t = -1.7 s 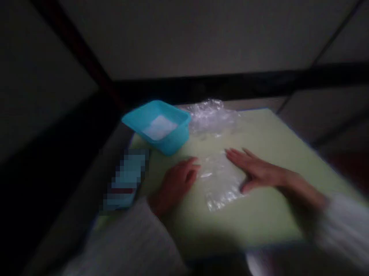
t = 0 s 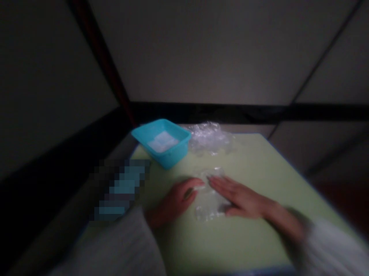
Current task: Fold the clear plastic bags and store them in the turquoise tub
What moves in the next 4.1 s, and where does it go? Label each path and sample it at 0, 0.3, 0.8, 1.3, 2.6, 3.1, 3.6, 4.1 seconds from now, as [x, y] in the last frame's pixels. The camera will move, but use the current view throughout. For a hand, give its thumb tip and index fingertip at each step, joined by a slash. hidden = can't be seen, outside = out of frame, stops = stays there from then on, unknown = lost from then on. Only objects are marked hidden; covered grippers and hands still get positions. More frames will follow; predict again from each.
left hand: [195, 191]/[203, 186] [193, 196]/[201, 188] [190, 188]/[196, 186] [194, 187]/[200, 188] [193, 186]/[196, 190] [193, 186]/[196, 192] [193, 186]/[195, 191] [190, 184]/[191, 187]
right hand: [225, 219]/[211, 184] [223, 222]/[209, 186] [227, 217]/[213, 183] [233, 224]/[215, 193] [237, 213]/[243, 218] [240, 206]/[235, 210] [235, 199]/[231, 201] [236, 200]/[228, 198]

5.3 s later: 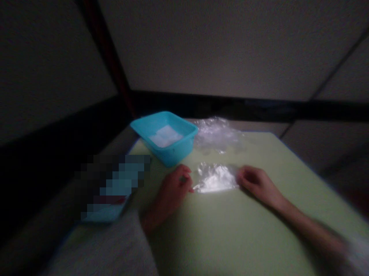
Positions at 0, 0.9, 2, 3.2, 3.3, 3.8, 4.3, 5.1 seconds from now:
clear plastic bag: [216, 178] [217, 179] [213, 185] [210, 182] [210, 182] [210, 183] [212, 186] [212, 189]
left hand: [190, 179]/[191, 176] [191, 179]/[190, 176] [222, 219]/[229, 190] [227, 248]/[233, 200] [227, 248]/[233, 201] [226, 248]/[234, 200] [215, 256]/[229, 214] [194, 195]/[200, 175]
right hand: [237, 179]/[240, 182] [240, 174]/[233, 165] [248, 200]/[237, 204] [245, 200]/[232, 202] stops

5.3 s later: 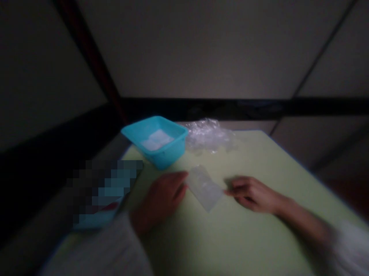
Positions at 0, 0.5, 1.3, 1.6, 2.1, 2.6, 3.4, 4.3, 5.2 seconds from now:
clear plastic bag: [205, 188] [203, 193] [207, 192] [209, 196] [206, 196] [206, 195] [208, 193] [209, 203] [210, 201]
left hand: [184, 186]/[188, 175] [189, 191]/[195, 183] outside/[226, 217] outside/[230, 221] outside/[229, 225] [220, 273]/[230, 225] outside/[230, 223] [195, 196]/[200, 198] [196, 199]/[200, 205]
right hand: [235, 197]/[222, 198] [230, 217]/[219, 214] [229, 203]/[221, 200] [229, 221]/[210, 195] [225, 233]/[205, 193] [215, 219]/[196, 190] [209, 187]/[198, 169] [226, 231]/[238, 235] [229, 224]/[236, 230]

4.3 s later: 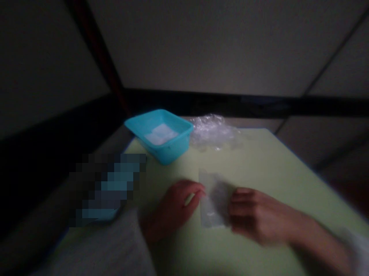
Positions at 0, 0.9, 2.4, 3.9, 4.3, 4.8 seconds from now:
clear plastic bag: [214, 199] [215, 198] [214, 183] [212, 189] [213, 190] [212, 187]
left hand: [200, 192]/[205, 194] [202, 195]/[204, 201] [199, 193]/[201, 173] [207, 196]/[212, 179] [211, 207]/[214, 183] [212, 209]/[211, 182]
right hand: [231, 228]/[243, 232] [235, 221]/[242, 228] [224, 188]/[225, 176] [211, 213]/[210, 174] [211, 216]/[210, 176] [212, 217]/[210, 178]

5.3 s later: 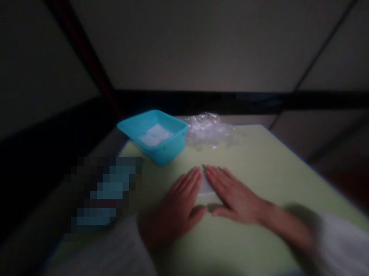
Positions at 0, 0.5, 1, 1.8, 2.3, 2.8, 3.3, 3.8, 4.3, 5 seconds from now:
clear plastic bag: [206, 184] [208, 185] [209, 183] [213, 189] [211, 185] [214, 182] [216, 180] [222, 178] [226, 184] [265, 156]
turquoise plastic tub: [155, 136] [155, 136] [155, 136] [155, 136] [155, 136] [155, 136] [155, 136] [155, 136] [158, 135] [205, 160]
left hand: [203, 209]/[203, 178] [204, 214]/[208, 182] [200, 206]/[203, 179] [204, 192]/[204, 199] [203, 189]/[206, 193] [205, 195]/[207, 200] [205, 196]/[207, 203] [169, 160]/[171, 151] [161, 158]/[166, 155] [185, 208]/[197, 208]
right hand: [211, 217]/[207, 174] [215, 217]/[209, 176] [221, 192]/[220, 195] [224, 179]/[228, 184] [216, 186]/[213, 179] [218, 184]/[215, 176] [220, 180]/[218, 172] [225, 176]/[223, 170] [229, 181]/[227, 173] [269, 150]/[269, 142]

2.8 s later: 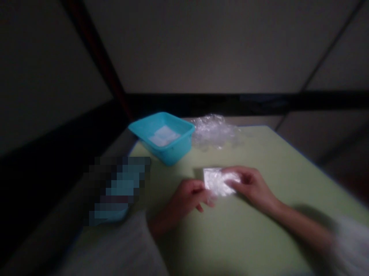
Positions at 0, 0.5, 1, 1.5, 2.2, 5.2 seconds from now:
clear plastic bag: [221, 182] [222, 179] [229, 178] [232, 183] [272, 155] [226, 169]
turquoise plastic tub: [164, 137] [164, 137] [164, 137] [166, 136] [212, 159] [252, 200]
left hand: [212, 194]/[213, 199] [212, 194]/[214, 202] [177, 159]/[179, 150] [169, 157]/[173, 154] [194, 204]/[205, 205] [231, 245]/[236, 230]
right hand: [224, 183]/[221, 176] [227, 180]/[224, 172] [231, 176]/[229, 170] [235, 180]/[232, 174] [277, 149]/[276, 142] [232, 192]/[219, 176]

